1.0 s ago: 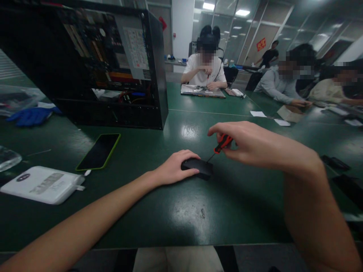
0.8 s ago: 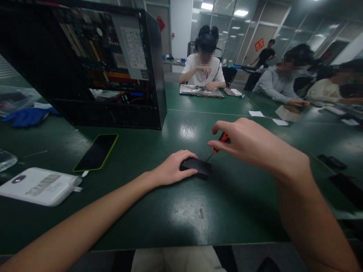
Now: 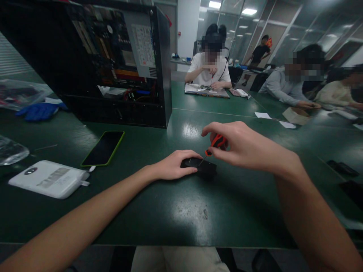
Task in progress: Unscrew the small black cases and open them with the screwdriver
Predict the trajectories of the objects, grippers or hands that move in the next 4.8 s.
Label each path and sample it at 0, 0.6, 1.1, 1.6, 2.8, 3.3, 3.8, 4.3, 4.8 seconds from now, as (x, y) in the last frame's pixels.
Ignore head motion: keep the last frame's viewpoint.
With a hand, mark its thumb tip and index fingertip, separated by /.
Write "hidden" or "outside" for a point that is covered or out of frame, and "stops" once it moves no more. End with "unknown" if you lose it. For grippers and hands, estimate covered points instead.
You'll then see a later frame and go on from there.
orange and black screwdriver: (214, 146) (201, 159) hidden hidden (210, 148) (206, 157) (220, 157) (245, 166) (244, 165)
flat black case lid: (200, 164) (190, 162) (187, 162) (183, 163) (200, 163) (197, 163) (198, 164) (200, 167) (200, 167)
right hand: (213, 150)/(203, 138) (199, 162)/(198, 166) (197, 174)/(191, 179) (198, 173)/(194, 177) (204, 151)/(201, 153) (209, 158)/(195, 159) (218, 162)/(219, 160) (246, 168)/(238, 168) (245, 168)/(238, 168)

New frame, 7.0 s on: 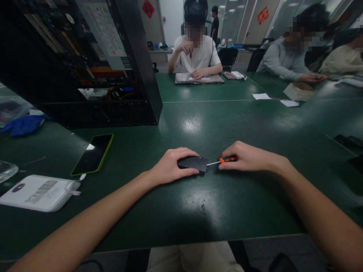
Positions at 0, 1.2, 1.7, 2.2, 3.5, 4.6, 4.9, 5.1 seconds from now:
orange and black screwdriver: (223, 160) (226, 153) (219, 158) (221, 156) (220, 157) (228, 157) (224, 158) (224, 158)
flat black case lid: (193, 162) (193, 162) (194, 162) (192, 160) (199, 160) (202, 169) stops
black case body with green circuit board: (200, 172) (199, 172) (198, 173) (195, 172) (201, 170) (203, 179) stops
left hand: (199, 173)/(200, 159) (200, 172)/(201, 159) (200, 173)/(200, 159) (194, 170)/(196, 155) (196, 170)/(196, 155) (198, 180)/(202, 163) stops
right hand: (220, 170)/(230, 169) (223, 162)/(230, 163) (213, 166)/(223, 167) (216, 163)/(224, 164) (214, 161)/(208, 159) (222, 164)/(217, 164) (213, 163)/(209, 166) (213, 165)/(209, 165)

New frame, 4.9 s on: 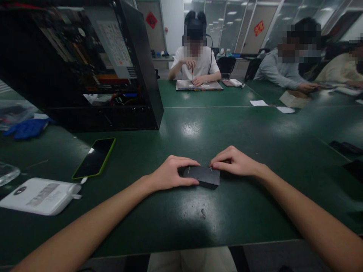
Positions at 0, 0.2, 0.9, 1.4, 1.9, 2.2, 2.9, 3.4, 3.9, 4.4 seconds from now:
orange and black screwdriver: (223, 162) (223, 163) (212, 153) (212, 153) (215, 155) stops
flat black case lid: (202, 174) (203, 174) (199, 170) (185, 147) (187, 156) (187, 157) (186, 158) (188, 158) (188, 158) (206, 178)
black case body with green circuit board: (204, 184) (205, 184) (201, 179) (201, 179) (201, 179) (197, 176) (212, 153) (323, 127) (324, 138) (326, 150)
left hand: (199, 185)/(202, 168) (198, 186)/(202, 168) (197, 181)/(199, 165) (182, 144)/(179, 157) (185, 157)/(185, 155) (184, 155)/(184, 153) (180, 151)/(181, 152) (183, 155)/(183, 153) (183, 156)/(184, 157) (195, 175)/(201, 173)
right hand: (213, 168)/(209, 170) (212, 169)/(208, 170) (213, 156)/(212, 154) (213, 159)/(206, 151) (209, 167)/(201, 160) (207, 185)/(198, 166) (213, 160)/(211, 149) (318, 129)/(329, 133) unknown

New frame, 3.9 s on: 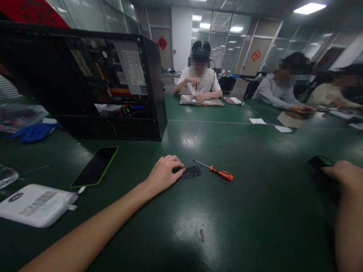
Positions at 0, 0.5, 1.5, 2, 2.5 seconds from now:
flat black case lid: (189, 172) (208, 196) (321, 163) stops
black case body with green circuit board: (323, 159) (326, 172) stops
left hand: (184, 170)/(185, 171) (196, 191)/(203, 190) (193, 187)/(203, 183) (193, 187)/(204, 184) (193, 188)/(201, 185)

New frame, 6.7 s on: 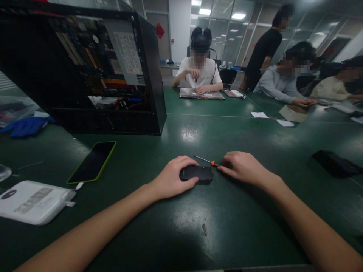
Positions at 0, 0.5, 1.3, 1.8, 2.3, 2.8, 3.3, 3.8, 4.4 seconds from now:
orange and black screwdriver: (216, 164) (231, 150) (217, 145) (211, 139) (222, 151) (213, 153) (213, 154) (215, 154) (214, 157)
left hand: (197, 180)/(200, 169) (207, 179)/(206, 169) (207, 179)/(206, 169) (207, 180)/(207, 170) (205, 181)/(205, 172) stops
right hand: (219, 167)/(225, 168) (231, 146)/(235, 146) (210, 136)/(216, 138) (200, 130)/(212, 129) (215, 159)/(214, 160) (210, 154)/(203, 155) (210, 154)/(198, 151) (212, 158)/(208, 157) (216, 162)/(205, 160)

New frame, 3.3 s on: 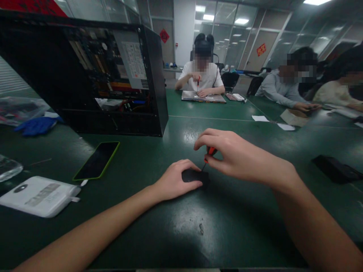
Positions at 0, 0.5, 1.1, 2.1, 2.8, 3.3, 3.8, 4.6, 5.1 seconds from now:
orange and black screwdriver: (209, 155) (212, 155) (210, 158) (209, 154) (202, 163) (204, 161) (203, 164) (208, 163) hidden
left hand: (202, 184)/(201, 173) (202, 184)/(201, 173) (202, 183)/(200, 172) (201, 184)/(200, 172) (193, 182)/(194, 164) (103, 169)/(97, 160) (100, 171)/(91, 165) (95, 165)/(82, 161) unknown
right hand: (207, 155)/(196, 152) (209, 159)/(205, 158) (213, 162)/(202, 161) (207, 158)/(205, 158) (196, 165)/(196, 167) (199, 163)/(198, 165) (203, 167)/(191, 167) (197, 169)/(194, 166) (194, 168)/(189, 164)

